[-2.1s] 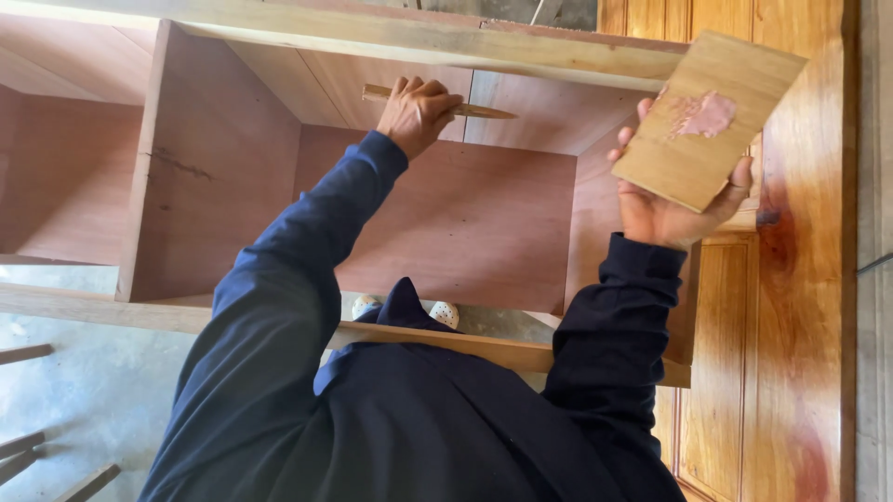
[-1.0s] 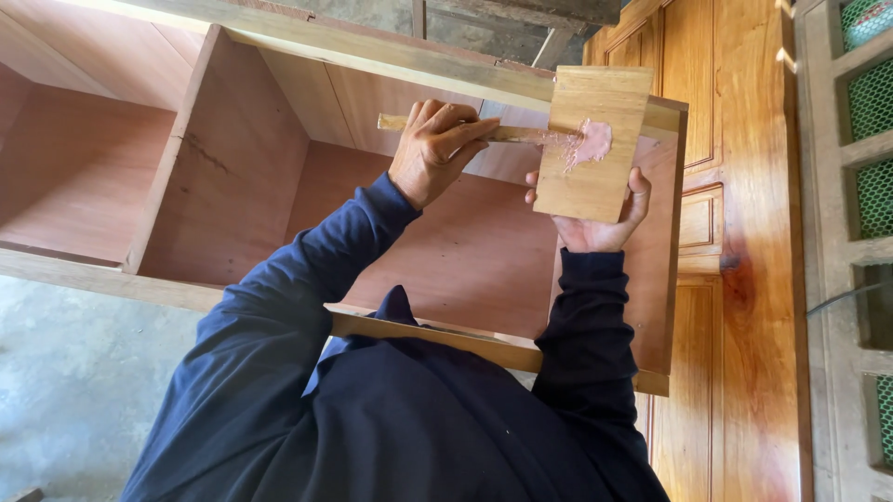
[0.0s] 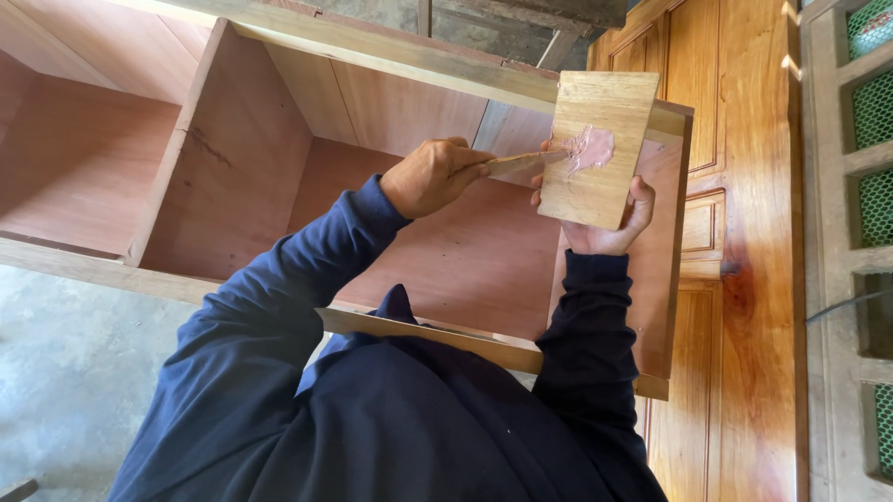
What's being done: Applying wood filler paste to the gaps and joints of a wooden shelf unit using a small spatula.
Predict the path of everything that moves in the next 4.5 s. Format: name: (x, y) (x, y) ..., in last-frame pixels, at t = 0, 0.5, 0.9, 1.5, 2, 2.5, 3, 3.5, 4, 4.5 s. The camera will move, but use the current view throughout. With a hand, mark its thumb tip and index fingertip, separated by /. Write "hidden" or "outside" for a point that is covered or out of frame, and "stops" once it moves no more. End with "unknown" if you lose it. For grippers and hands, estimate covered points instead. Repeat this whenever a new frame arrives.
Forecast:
pointed wooden spatula: (491, 167) (470, 137) (472, 114) (470, 126) (470, 169) (460, 158) (452, 147) stops
small wooden board with pink filler: (599, 149) (591, 152) (583, 153) (573, 154) (663, 164) (724, 192) (720, 195) (713, 192) stops
left hand: (484, 170)/(497, 158) (478, 141)/(495, 123) (477, 122)/(507, 108) (478, 135)/(498, 126) (469, 182)/(476, 176) (467, 162)/(469, 160) (462, 152)/(469, 146) stops
right hand: (644, 179)/(584, 127) (645, 175)/(584, 130) (638, 170)/(571, 131) (626, 171)/(563, 137) (703, 188)/(653, 137) (764, 224)/(714, 176) (760, 230)/(705, 183) (754, 227)/(700, 181) stops

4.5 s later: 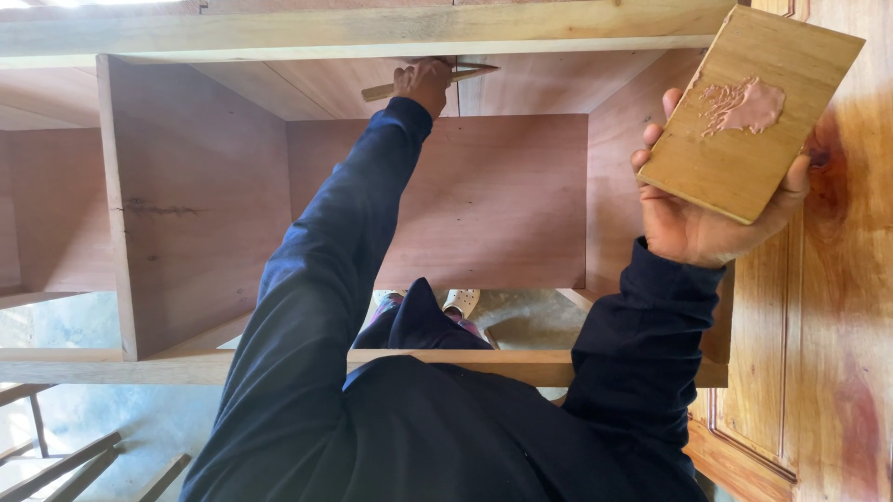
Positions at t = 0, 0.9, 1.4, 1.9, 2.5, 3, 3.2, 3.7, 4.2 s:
left hand: (436, 84)/(446, 83) (437, 78)/(440, 71) (445, 80)/(450, 68) (437, 83)/(442, 64) (440, 67)/(446, 54) stops

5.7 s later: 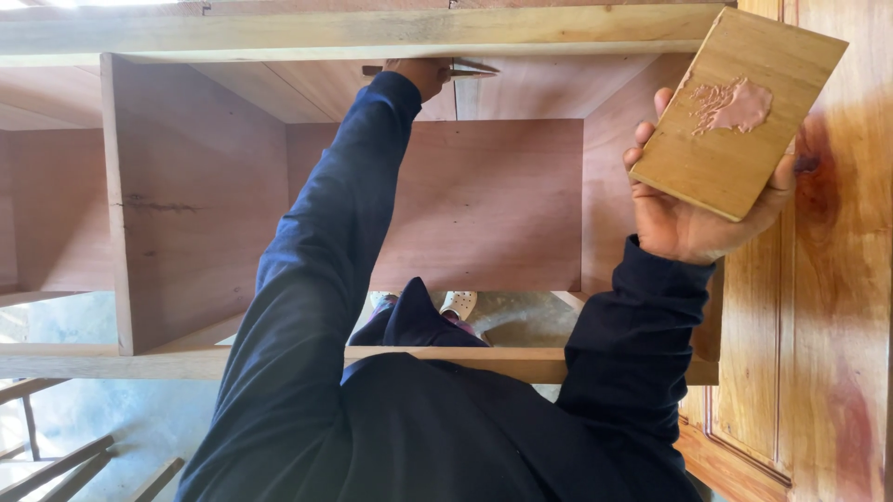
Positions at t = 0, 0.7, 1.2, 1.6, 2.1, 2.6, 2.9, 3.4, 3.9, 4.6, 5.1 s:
pointed wooden spatula: (430, 71) (359, 135) (394, 246) (438, 261) (454, 199) (396, 166) (369, 150) (367, 150) (391, 134) (393, 128) (393, 123)
small wooden board with pink filler: (738, 113) (759, 117) (800, 116) (692, 77) (619, 87) (604, 96) (596, 98) (588, 103) (562, 106) (549, 111) (539, 122)
left hand: (445, 71)/(448, 67) (379, 135)/(379, 130) (412, 252)/(412, 250) (455, 274)/(454, 247) (459, 213)/(470, 180) (411, 175)/(410, 142) (389, 158)/(381, 125) (388, 153)/(382, 125) (413, 137)/(418, 114) (421, 132)/(427, 113) (418, 129)/(430, 112)
right hand: (797, 157)/(718, 94) (815, 158)/(736, 90) (856, 163)/(787, 62) (750, 121)/(688, 50) (679, 126)/(636, 58) (670, 123)/(599, 60) (664, 123)/(590, 64) (657, 132)/(584, 74) (639, 133)/(549, 83) (626, 131)/(540, 84) (611, 132)/(528, 95)

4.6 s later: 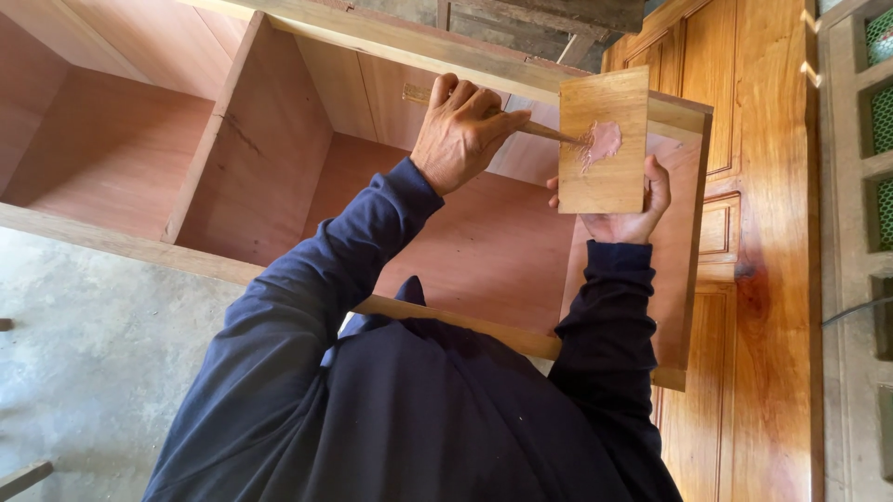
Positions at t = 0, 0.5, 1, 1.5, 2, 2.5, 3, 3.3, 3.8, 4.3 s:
pointed wooden spatula: (495, 119) (496, 116) (493, 117) (493, 147) (511, 180) (515, 179) (525, 166) (527, 163) (526, 158) (518, 158)
small wooden board with pink filler: (603, 142) (593, 149) (583, 156) (617, 152) (742, 192) (757, 186) (751, 189) (753, 182) (749, 184) (745, 184)
left hand: (513, 128)/(526, 113) (512, 126)/(527, 114) (510, 132)/(519, 121) (495, 167)/(511, 142) (505, 189)/(509, 180) (517, 179)/(519, 175) (520, 170)/(522, 166) (524, 166)/(526, 163) (522, 159)/(524, 158) (516, 160)/(517, 159)
right hand: (660, 159)/(597, 127) (649, 159)/(586, 133) (637, 159)/(577, 138) (663, 160)/(603, 141) (781, 222)/(745, 174) (796, 218)/(762, 171) (790, 218)/(745, 179) (793, 208)/(750, 173) (785, 214)/(745, 177) (784, 212)/(740, 176)

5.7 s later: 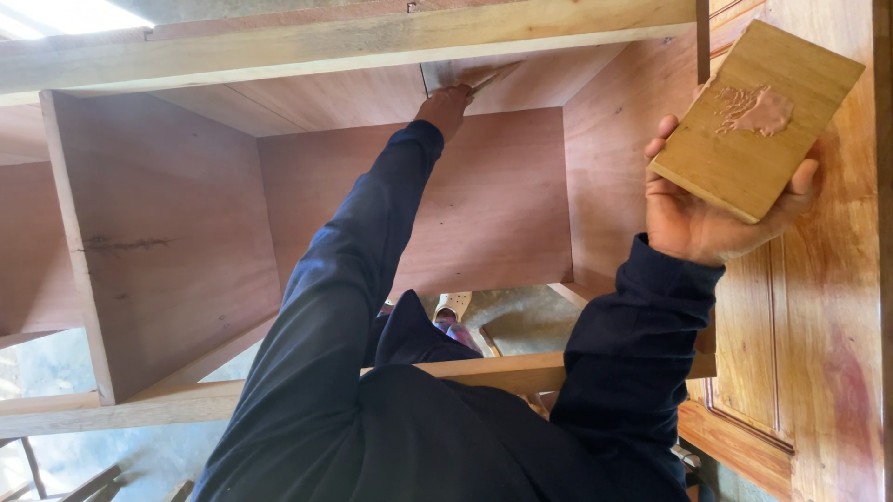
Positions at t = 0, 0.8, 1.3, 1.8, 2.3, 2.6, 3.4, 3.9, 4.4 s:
pointed wooden spatula: (467, 92) (453, 197) (466, 208) (468, 172) (442, 143) (441, 110) (440, 92) (442, 101) (438, 79)
small wooden board with pink filler: (756, 120) (780, 130) (773, 130) (707, 113) (637, 115) (628, 108) (616, 114) (609, 106) (601, 108)
left hand: (471, 98)/(468, 93) (464, 198)/(461, 194) (469, 217)/(464, 211) (468, 187)/(471, 156) (453, 155)/(464, 129) (450, 123)/(457, 90) (450, 101)/(469, 77) (450, 116)/(461, 92) (453, 94)/(466, 69)
right hand: (819, 165)/(748, 106) (835, 170)/(786, 99) (825, 170)/(792, 100) (773, 172)/(705, 83) (713, 156)/(636, 84) (712, 148)/(623, 78) (703, 148)/(614, 80) (696, 130)/(609, 69) (686, 133)/(599, 67)

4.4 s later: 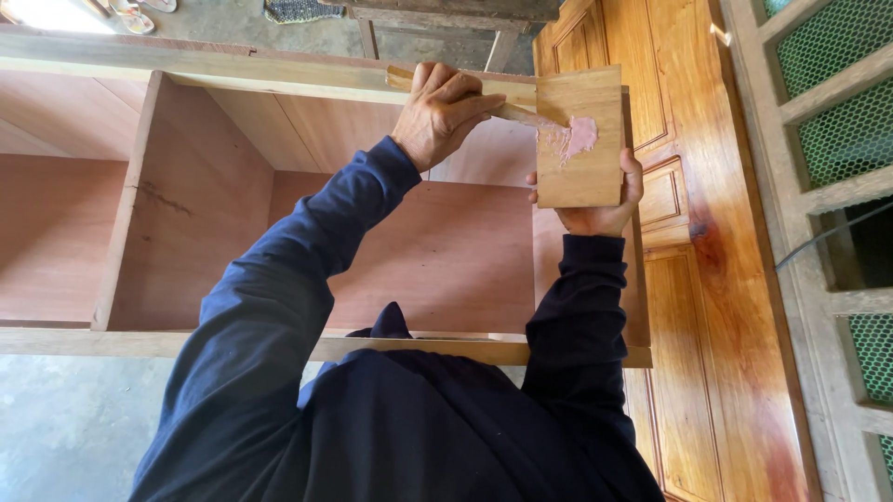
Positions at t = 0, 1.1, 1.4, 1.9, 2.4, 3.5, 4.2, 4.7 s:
pointed wooden spatula: (480, 103) (498, 141) (506, 128) (492, 167) (496, 157) stops
small wooden board with pink filler: (579, 139) (576, 143) (629, 147) (706, 180) (750, 212) (739, 206) (729, 204) (728, 202)
left hand: (487, 116)/(500, 98) (492, 137)/(506, 135) (500, 134)/(505, 141) (499, 171)/(501, 167) (505, 160)/(504, 156) (510, 156)/(512, 147) stops
right hand: (631, 152)/(578, 118) (627, 153)/(572, 125) (676, 165)/(631, 130) (738, 210)/(711, 164) (777, 251)/(748, 203) (768, 243)/(731, 202) (756, 239)/(727, 201) (758, 235)/(729, 196)

